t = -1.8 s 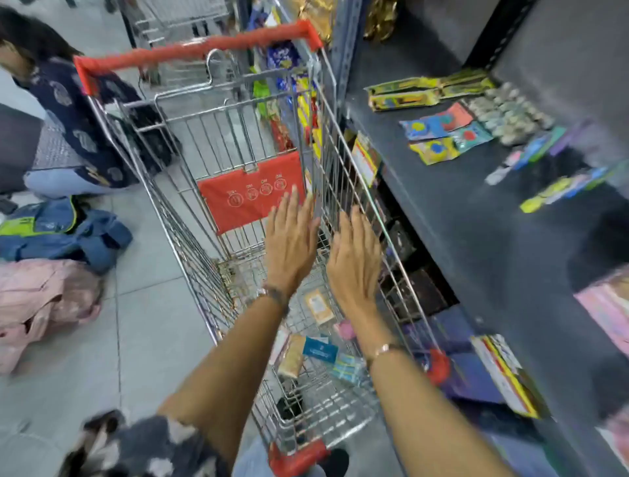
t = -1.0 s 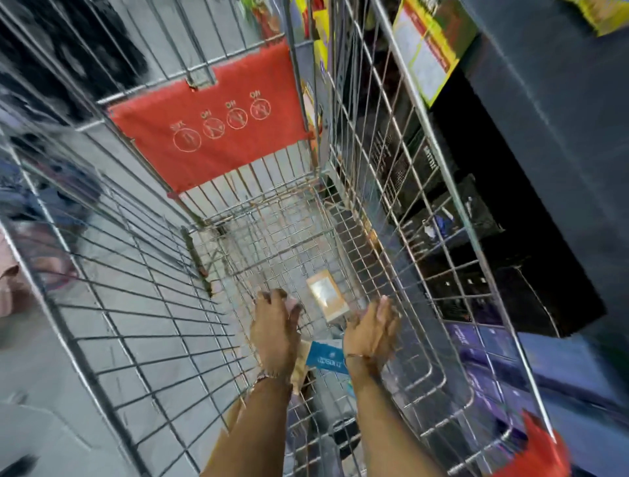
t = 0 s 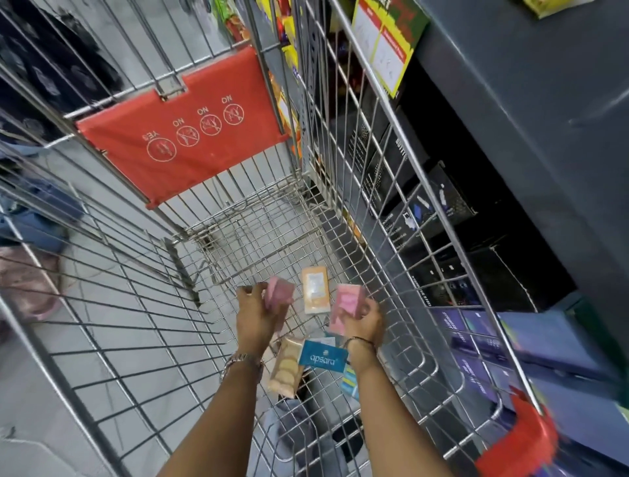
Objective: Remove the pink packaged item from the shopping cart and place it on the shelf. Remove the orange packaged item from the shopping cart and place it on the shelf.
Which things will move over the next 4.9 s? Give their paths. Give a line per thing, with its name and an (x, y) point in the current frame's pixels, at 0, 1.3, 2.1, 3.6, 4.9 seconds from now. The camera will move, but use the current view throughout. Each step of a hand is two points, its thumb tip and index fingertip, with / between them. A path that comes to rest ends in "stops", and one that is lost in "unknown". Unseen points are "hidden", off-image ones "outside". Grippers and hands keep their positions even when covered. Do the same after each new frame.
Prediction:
orange packaged box: (286, 368) hidden hidden (268, 293) (268, 283)
orange packaged box: (316, 289) (316, 289) (316, 289) (315, 276) (296, 286)
right hand: (337, 310)/(358, 302) outside outside (324, 297)/(335, 271) (298, 301)/(314, 295)

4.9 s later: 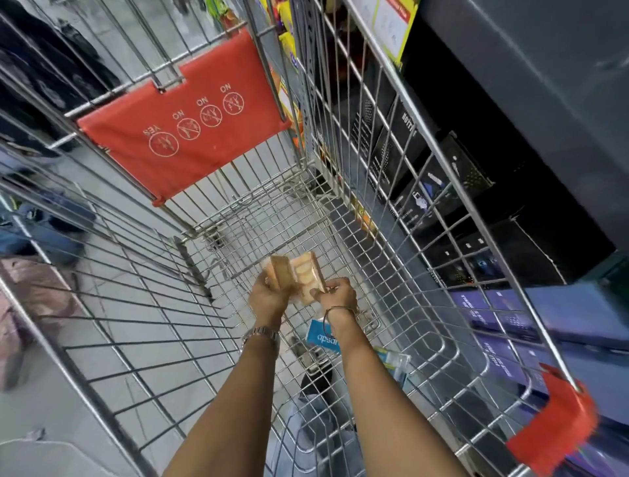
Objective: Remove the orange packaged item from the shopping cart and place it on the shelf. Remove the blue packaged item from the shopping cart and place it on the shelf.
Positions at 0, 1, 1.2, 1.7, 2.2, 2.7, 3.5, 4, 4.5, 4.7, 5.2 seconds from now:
orange packaged box: (279, 273) outside outside outside outside outside stops
blue Apsara eraser pack: (323, 336) (323, 336) hidden hidden hidden hidden (342, 338) (307, 284) (306, 286) (306, 291) (308, 253)
blue Apsara eraser pack: (394, 364) (394, 364) (394, 364) (394, 364) (394, 364) (394, 364) (370, 370) (362, 338) (351, 320) (349, 324) (372, 273)

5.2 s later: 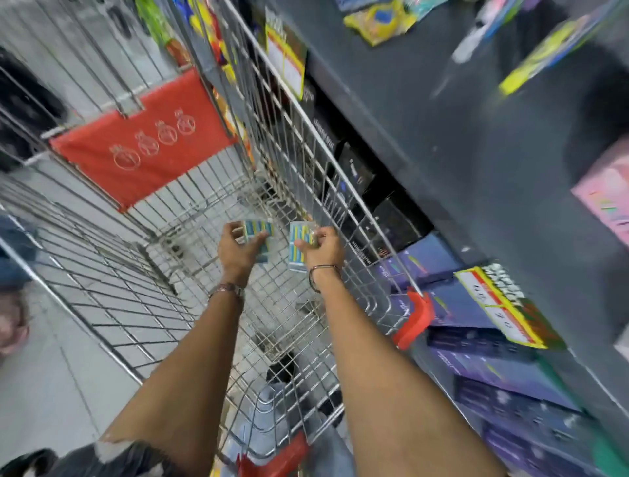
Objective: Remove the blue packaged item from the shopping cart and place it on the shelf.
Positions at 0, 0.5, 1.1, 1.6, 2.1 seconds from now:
blue Apsara eraser pack: (255, 238) (479, 156) outside outside outside
blue Apsara eraser pack: (302, 245) (598, 200) outside outside outside
left hand: (265, 229)/(246, 223) (485, 134)/(448, 102) outside outside outside
right hand: (296, 239)/(310, 234) (599, 172)/(627, 167) outside outside outside

